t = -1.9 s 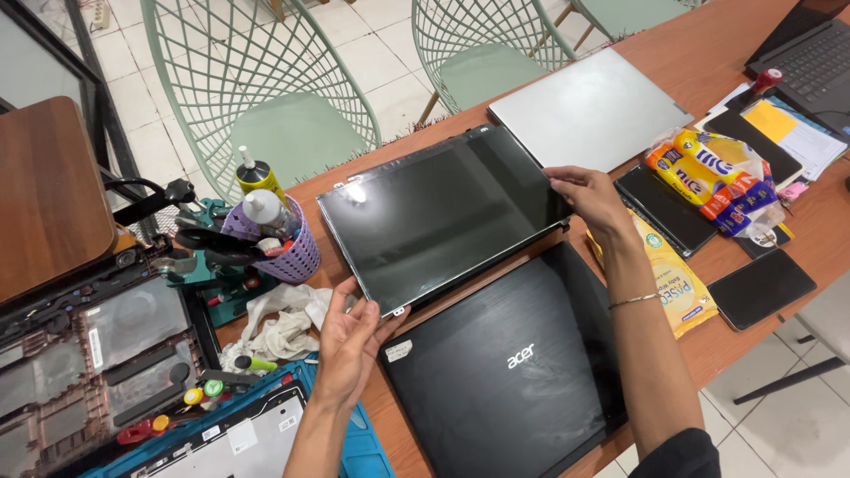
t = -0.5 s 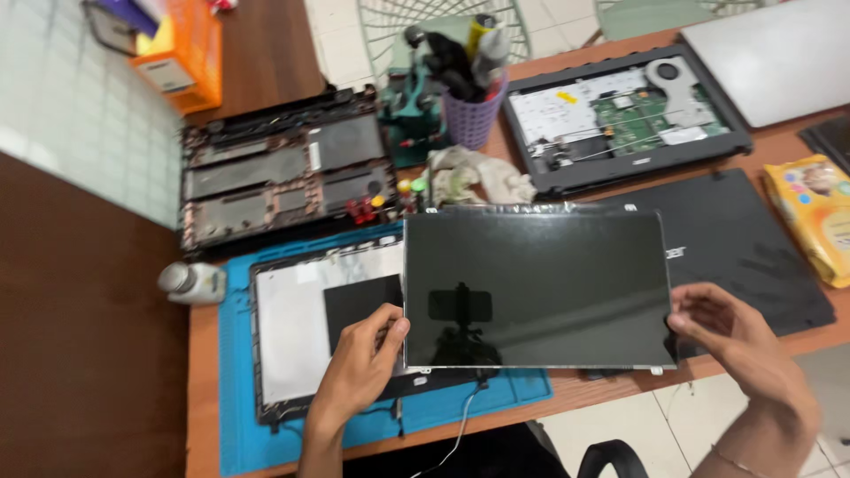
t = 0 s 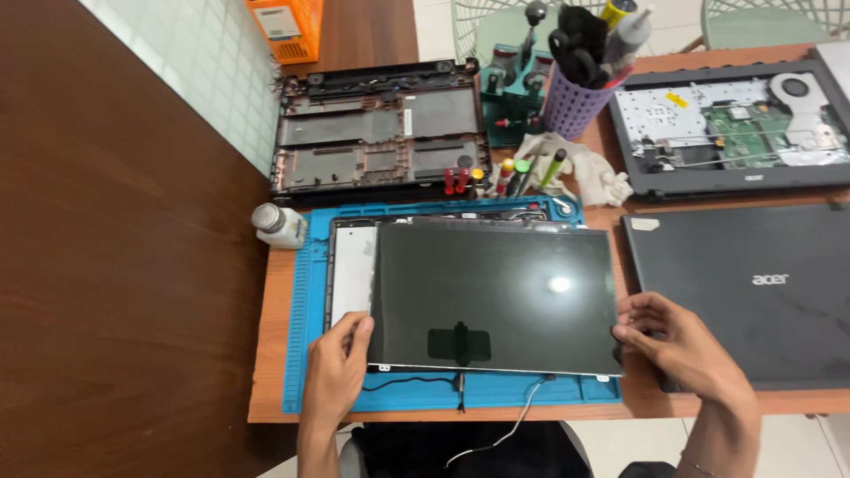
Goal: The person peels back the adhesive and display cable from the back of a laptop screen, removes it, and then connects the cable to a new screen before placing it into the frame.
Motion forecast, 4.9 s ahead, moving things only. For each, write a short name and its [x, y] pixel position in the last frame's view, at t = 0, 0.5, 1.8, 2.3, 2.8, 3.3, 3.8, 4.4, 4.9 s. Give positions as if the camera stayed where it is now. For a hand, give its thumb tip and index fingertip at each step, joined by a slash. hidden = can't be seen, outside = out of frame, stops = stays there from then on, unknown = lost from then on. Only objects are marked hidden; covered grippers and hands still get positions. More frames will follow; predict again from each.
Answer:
laptop LCD screen panel: [494, 297] [436, 288] [433, 285] [435, 281] [438, 278] [431, 279] [439, 288] [436, 303] [382, 240]
left hand: [368, 319]/[376, 322] [319, 316]/[323, 319] [327, 320]/[327, 320] [328, 318]/[327, 317] [337, 322]/[330, 308] [339, 317]/[323, 309] [344, 321]/[326, 314] [531, 303]/[474, 310] [388, 285]/[358, 292]
right hand: [615, 331]/[617, 315] [546, 303]/[546, 288] [541, 302]/[541, 280] [538, 302]/[538, 277] [537, 296]/[544, 267] [546, 306]/[549, 268] [546, 292]/[544, 268] [544, 264]/[534, 267] [438, 276]/[417, 237]

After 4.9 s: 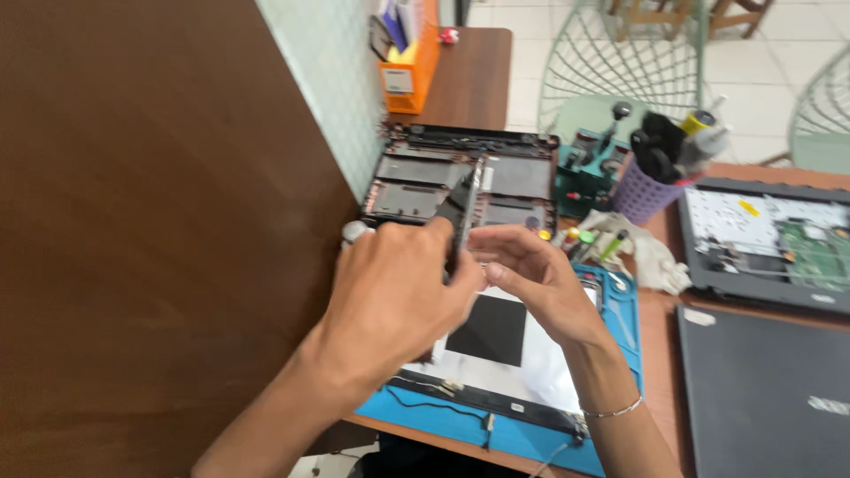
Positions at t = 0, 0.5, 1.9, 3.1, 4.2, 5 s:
laptop LCD screen panel: [458, 232] [336, 252] [467, 301] [466, 313] [483, 296] [489, 268]
left hand: [465, 256]/[437, 261] [260, 223]/[273, 232] [371, 289]/[371, 290] [365, 308]/[368, 314] [399, 300]/[409, 299] [392, 300]/[402, 285]
right hand: [492, 273]/[479, 242] [447, 279]/[441, 258] [562, 316]/[567, 287] [562, 310]/[569, 268] [611, 267]/[550, 268] [589, 298]/[571, 286]

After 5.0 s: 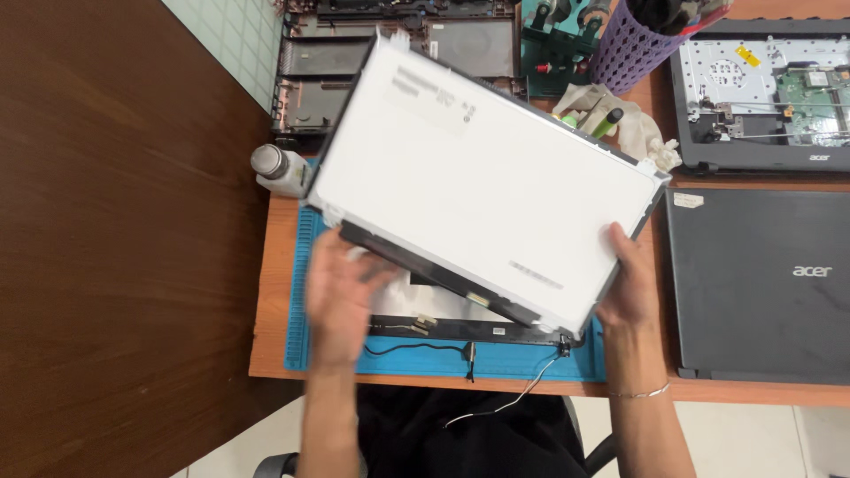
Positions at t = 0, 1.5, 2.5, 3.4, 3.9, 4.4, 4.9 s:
laptop LCD screen panel: [481, 189] [447, 254] [418, 260] [410, 258] [415, 255] [419, 258] [410, 257]
display cable with taped connector: [417, 324] [417, 324] [407, 337] [385, 332] [383, 325] [372, 333] [351, 342]
left hand: [345, 258]/[361, 227] [324, 304]/[317, 302] [438, 364]/[409, 341] [388, 340]/[388, 332] [383, 335]/[381, 330] [371, 342]/[374, 335] [354, 352]/[369, 342]
right hand: [614, 229]/[587, 206] [531, 254]/[566, 232] [521, 242]/[539, 227] [524, 244]/[532, 225] [518, 288]/[551, 227] [461, 225]/[465, 176] [440, 210]/[441, 176]

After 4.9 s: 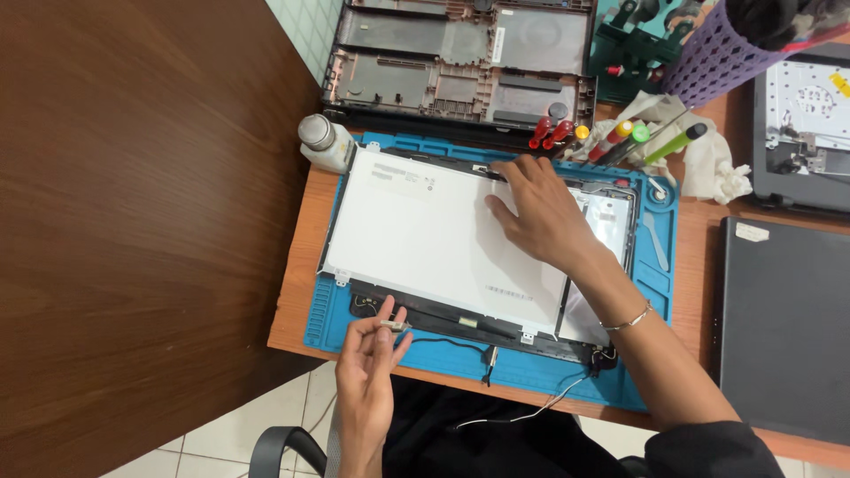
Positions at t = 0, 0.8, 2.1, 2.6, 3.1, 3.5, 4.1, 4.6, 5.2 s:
laptop LCD screen panel: [449, 244] [446, 245] [455, 242] [467, 237] [466, 237] [471, 241] [476, 245] [467, 216] [462, 211]
display cable with taped connector: [390, 324] [394, 326] [397, 329] [396, 329] [401, 334] [405, 334] [399, 333] [406, 330] [421, 318]
left hand: [378, 331]/[394, 323] [382, 329]/[399, 316] [385, 327]/[403, 321] [383, 331]/[401, 318] [395, 335]/[400, 319] [399, 339]/[405, 334] [408, 337]/[394, 329] [409, 330]/[408, 324] [421, 324]/[418, 310]
right hand: [491, 202]/[499, 166] [507, 208]/[530, 170] [592, 211]/[598, 176] [589, 218]/[593, 200] [583, 250]/[581, 216] [600, 248]/[582, 223] [586, 265]/[570, 238] [591, 257]/[564, 232] [589, 256]/[555, 230]

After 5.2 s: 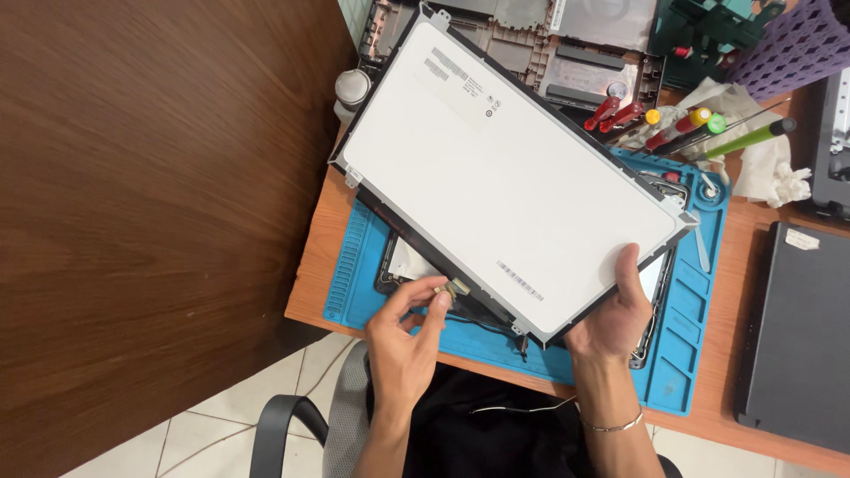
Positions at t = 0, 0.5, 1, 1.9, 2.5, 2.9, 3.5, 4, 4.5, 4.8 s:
laptop LCD screen panel: [502, 183] [492, 180] [490, 176] [483, 176] [478, 175] [481, 175] [476, 176] [475, 174] stops
display cable with taped connector: [445, 289] [438, 289] [437, 287] [437, 288] [432, 287] [433, 286] [432, 291] stops
left hand: [445, 295]/[443, 281] [443, 293]/[426, 278] [441, 290]/[430, 277] [441, 292]/[417, 283] [435, 289]/[414, 285] [434, 288]/[424, 278] [430, 293]/[434, 294] stops
right hand: [636, 250]/[599, 218] [630, 256]/[597, 220] [628, 258]/[595, 221] [620, 257]/[588, 222] [616, 259]/[582, 224] [621, 261]/[590, 224] [617, 261]/[582, 224] [617, 263]/[584, 225] stops

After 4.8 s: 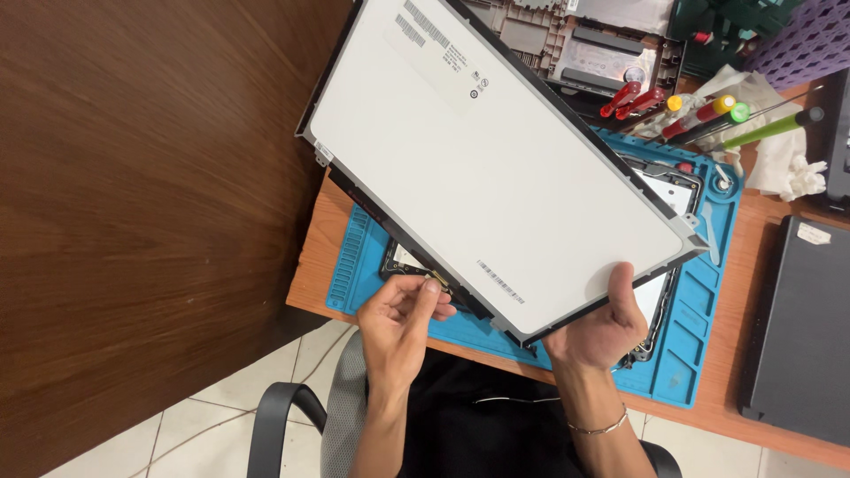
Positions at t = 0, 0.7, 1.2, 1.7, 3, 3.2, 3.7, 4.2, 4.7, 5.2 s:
laptop LCD screen panel: [485, 163] [479, 162] [478, 162] [483, 166] [472, 165] [471, 167] [481, 168] [471, 171] [471, 166] [468, 149]
display cable with taped connector: [434, 281] [432, 281] [433, 281] [438, 282] [432, 285] [430, 286] [436, 289] [442, 287] [455, 281] [455, 281]
left hand: [433, 281]/[439, 285] [429, 280]/[434, 282] [428, 281]/[434, 286] [431, 275]/[438, 287] [427, 282]/[432, 288] [426, 280]/[433, 291] [425, 294]/[438, 294] [442, 286]/[443, 293] [415, 265]/[422, 262] [405, 235]/[393, 198]
right hand: [630, 267]/[598, 225] [620, 268]/[589, 228] [615, 268]/[582, 228] [620, 272]/[589, 233] [614, 266]/[582, 226] [610, 267]/[576, 228] [619, 262]/[585, 225] [618, 254]/[584, 220] [619, 242]/[586, 213] [625, 216]/[592, 186]

